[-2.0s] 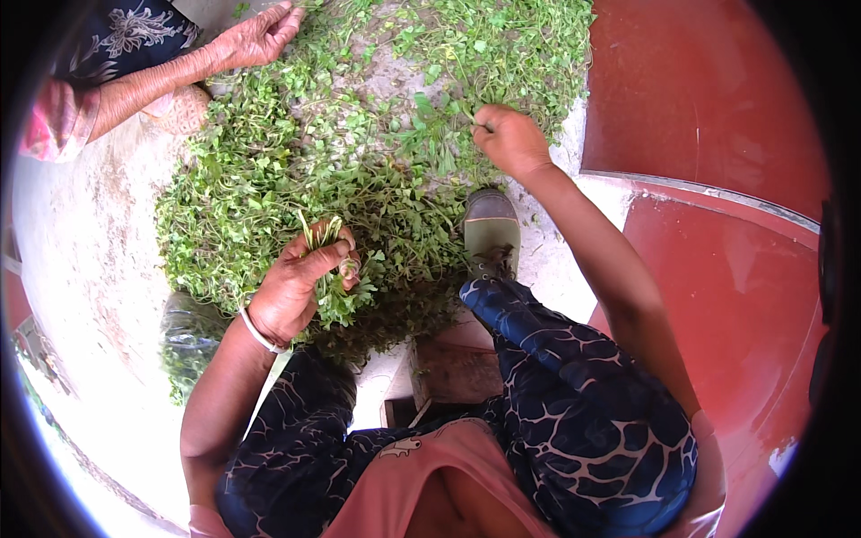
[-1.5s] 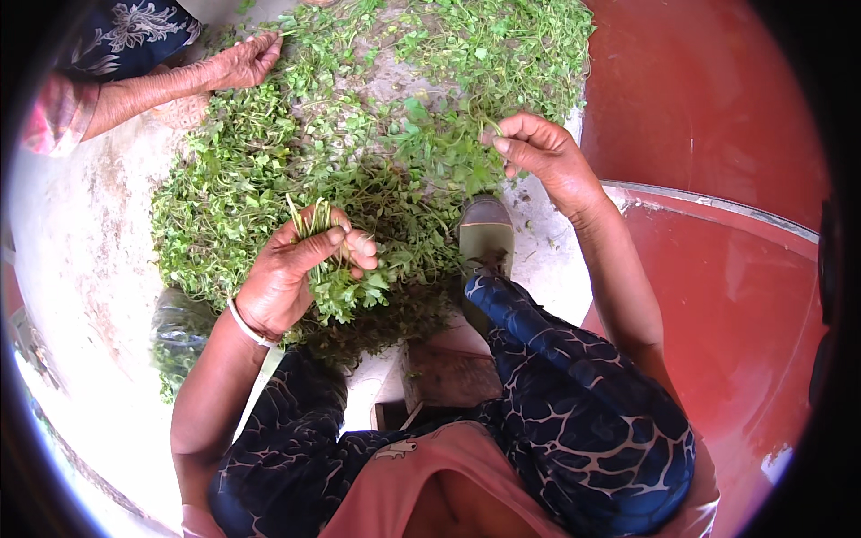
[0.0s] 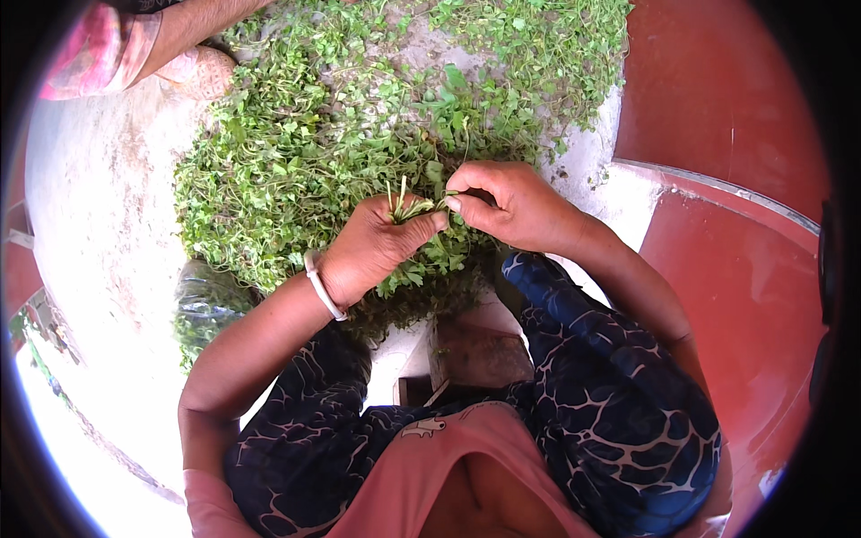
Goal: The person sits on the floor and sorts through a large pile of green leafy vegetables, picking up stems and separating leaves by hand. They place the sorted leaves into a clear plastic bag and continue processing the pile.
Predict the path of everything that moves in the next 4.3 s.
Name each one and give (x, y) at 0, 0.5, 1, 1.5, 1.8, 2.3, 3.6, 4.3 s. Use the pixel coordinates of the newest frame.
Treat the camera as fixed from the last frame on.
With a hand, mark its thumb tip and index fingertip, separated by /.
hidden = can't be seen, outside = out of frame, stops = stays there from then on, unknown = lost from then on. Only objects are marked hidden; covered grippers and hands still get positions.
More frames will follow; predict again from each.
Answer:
bunch of leafy green stems: (414, 245) (366, 225) (320, 219) (316, 233) (319, 243) (350, 256) (285, 233) (330, 247)
leafy green sprig: (449, 204) (450, 264) hidden hidden hidden hidden hidden hidden
left hand: (441, 221)/(440, 224) (371, 188)/(378, 194) (304, 159)/(317, 158) (334, 177)/(331, 179) (341, 183)/(339, 187) (377, 206)/(377, 208) (274, 175)/(291, 178) (353, 207)/(345, 200)
right hand: (459, 205)/(456, 195) (465, 275)/(457, 264) (485, 250)/(486, 244) (497, 178)/(495, 166) (459, 229)/(454, 223) (465, 232)/(460, 221) (470, 261)/(469, 250) (519, 114)/(528, 99)

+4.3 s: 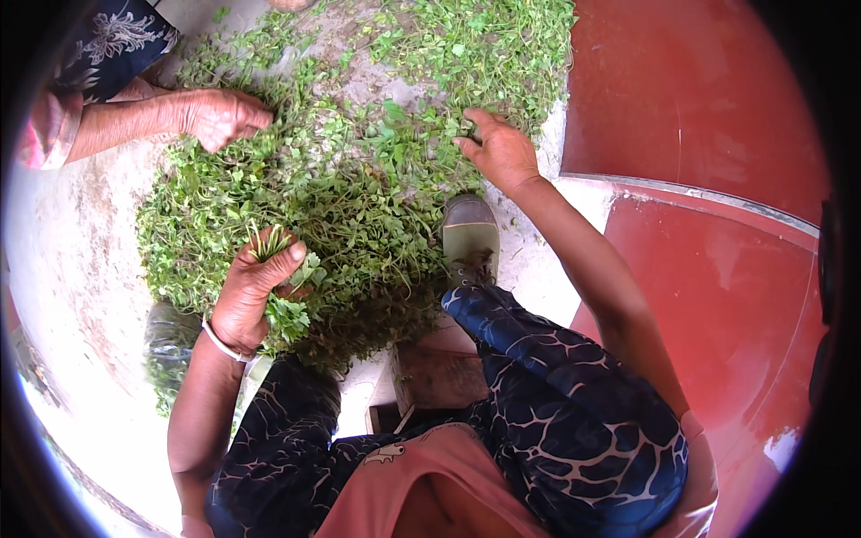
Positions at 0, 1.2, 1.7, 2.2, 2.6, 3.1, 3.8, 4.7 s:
bunch of leafy green stems: (282, 289) (308, 286) (317, 290) (354, 286) (358, 290) (348, 290) (333, 296) (332, 292)
long-stemmed green sprig: (463, 130) (496, 209) (477, 203) (397, 249) (405, 259) (364, 259) (343, 262) (347, 262)
left hand: (301, 249)/(294, 242) (330, 240)/(327, 243) (338, 246)/(334, 254) (380, 241)/(391, 239) (393, 266)/(399, 237) (356, 239)/(370, 255) (340, 254)/(345, 259) (342, 253)/(349, 258)
right hand: (462, 140)/(471, 123) (509, 193)/(494, 186) (473, 187)/(487, 192) (427, 262)/(431, 258) (413, 279)/(420, 280) (443, 208)/(456, 207) (502, 160)/(500, 153) (465, 244)/(453, 230)

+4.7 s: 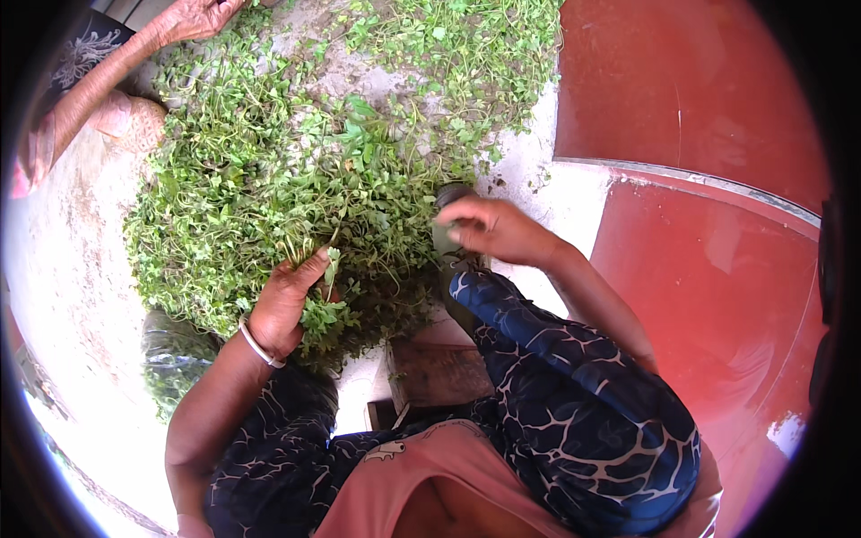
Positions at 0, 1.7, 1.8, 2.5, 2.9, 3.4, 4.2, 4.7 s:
bunch of leafy green stems: (318, 293) (361, 262) (362, 263) (309, 280) (298, 284) (258, 306) (296, 309) (270, 293)
small green sprig: hidden hidden hidden hidden hidden (446, 158) (361, 295) (409, 209)
left hand: (325, 253)/(333, 257) (392, 234)/(395, 213) (389, 234)/(394, 216) (307, 241)/(319, 238) (300, 257)/(305, 254) (239, 239)/(257, 270) (278, 250)/(298, 272) (248, 250)/(270, 257)
right hand: (454, 236)/(441, 222) (396, 201)/(401, 204) (397, 203)/(401, 205) (425, 248)/(430, 237) (449, 158)/(457, 150) (460, 159)/(463, 155) (369, 281)/(370, 279) (423, 226)/(405, 193)

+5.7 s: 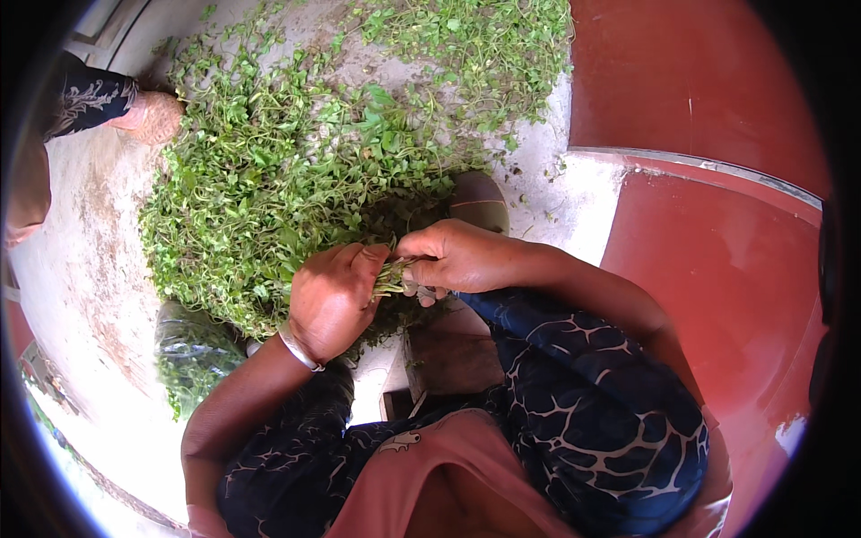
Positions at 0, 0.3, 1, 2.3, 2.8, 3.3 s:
bunch of leafy green stems: (381, 282) (367, 281) (339, 285) (340, 287) (348, 293) (337, 231)
left hand: (368, 284)/(383, 248) (372, 276)/(363, 263) (346, 255)/(355, 252) (350, 266)/(357, 261) (364, 275)/(371, 271) (368, 186)/(362, 189)
right hand: (406, 272)/(411, 283) (411, 288)/(406, 294) (389, 235)/(370, 211) (484, 129)/(481, 110) (481, 71)/(475, 64) (487, 106)/(481, 93)

